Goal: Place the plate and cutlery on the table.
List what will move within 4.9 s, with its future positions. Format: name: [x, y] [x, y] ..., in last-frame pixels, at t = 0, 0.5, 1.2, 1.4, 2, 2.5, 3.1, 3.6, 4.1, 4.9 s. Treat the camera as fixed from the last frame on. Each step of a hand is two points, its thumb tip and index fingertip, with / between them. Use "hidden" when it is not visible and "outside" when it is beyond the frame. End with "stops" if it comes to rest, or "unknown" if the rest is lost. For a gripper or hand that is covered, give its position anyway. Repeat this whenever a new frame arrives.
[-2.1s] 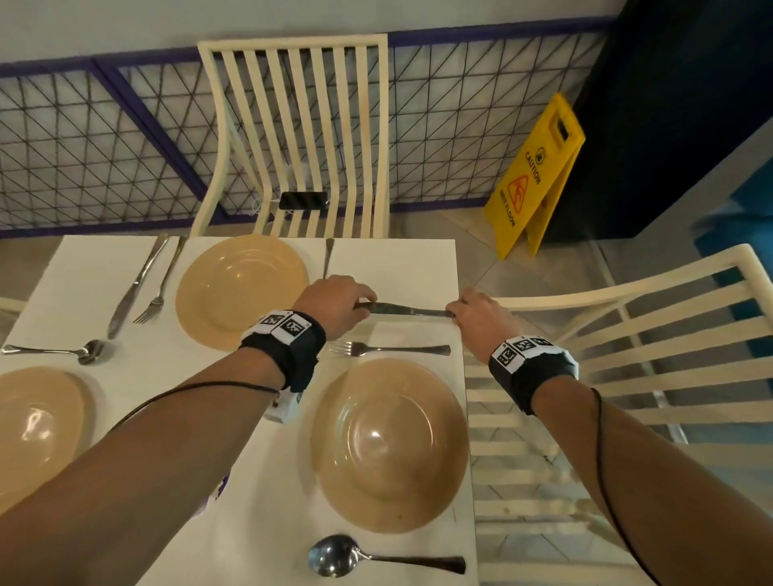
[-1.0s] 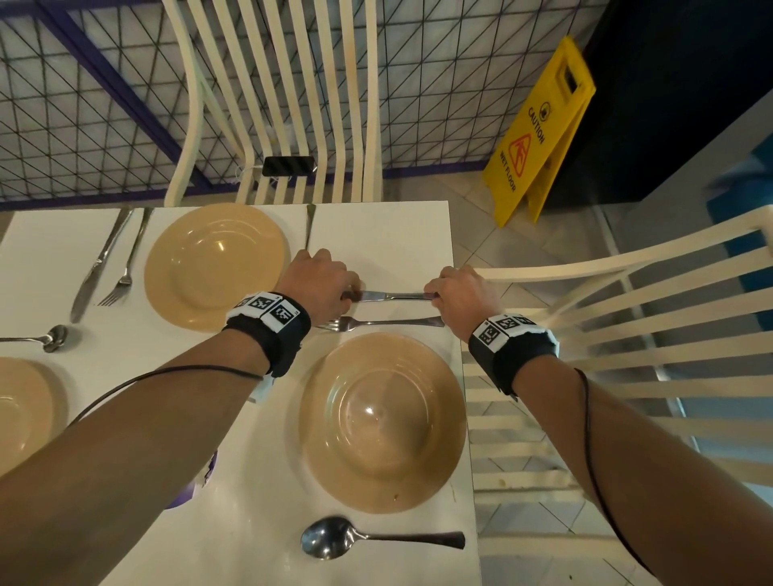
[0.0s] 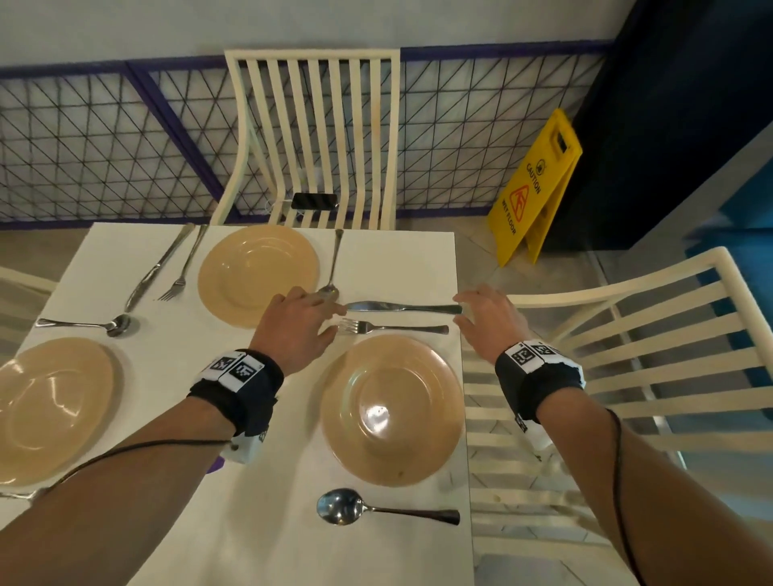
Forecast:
left hand: [335, 329]/[342, 312] [267, 460]/[275, 443] outside outside [4, 311]/[22, 289] [117, 254]/[131, 246] [173, 249]/[177, 244] [172, 249]/[169, 250] [171, 251]/[167, 252] [111, 252]/[120, 236]
right hand: [458, 315]/[456, 298] [445, 425]/[442, 398] outside [129, 547]/[122, 525] [72, 324]/[86, 315] [115, 286]/[122, 279] [133, 289]/[140, 284] [140, 291]/[143, 284] [142, 292]/[146, 284] [111, 299]/[121, 286]

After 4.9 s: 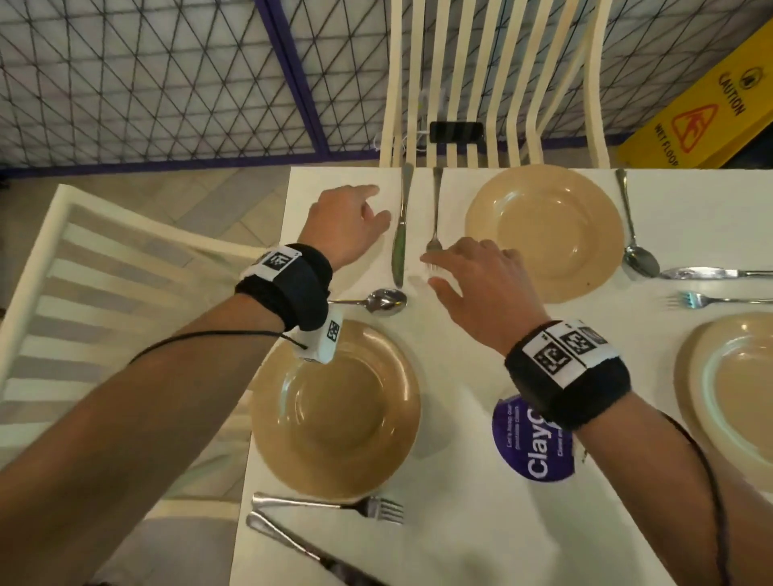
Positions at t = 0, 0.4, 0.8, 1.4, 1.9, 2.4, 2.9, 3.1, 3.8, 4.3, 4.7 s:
silver table knife: [321, 557] [321, 557] [321, 557] [333, 574] [323, 569] [323, 570] [322, 571] [321, 573] outside stops
left hand: [387, 208]/[376, 185] [341, 373]/[346, 343] [269, 585]/[279, 545] [263, 566]/[274, 534] [256, 562]/[260, 537] [254, 569]/[260, 539] [251, 572]/[257, 537] [248, 583]/[252, 542] outside outside outside
right hand: [434, 276]/[426, 256] [464, 489]/[455, 458] outside/[391, 585] outside/[398, 574] [406, 571]/[401, 556] [404, 571]/[403, 551] [406, 570]/[403, 548] [411, 579]/[406, 550] outside outside outside

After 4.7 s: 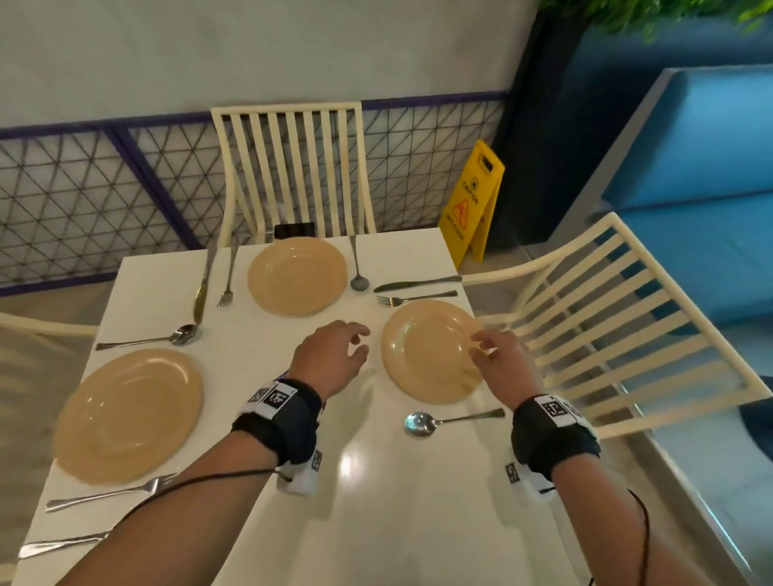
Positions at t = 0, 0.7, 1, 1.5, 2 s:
left hand: [367, 347]/[370, 333] [400, 278]/[397, 269] [403, 284]/[402, 281] [402, 278]/[401, 278] [400, 278]/[401, 279]
right hand: [473, 351]/[471, 340] [461, 270]/[455, 266] [451, 277]/[443, 270] stops

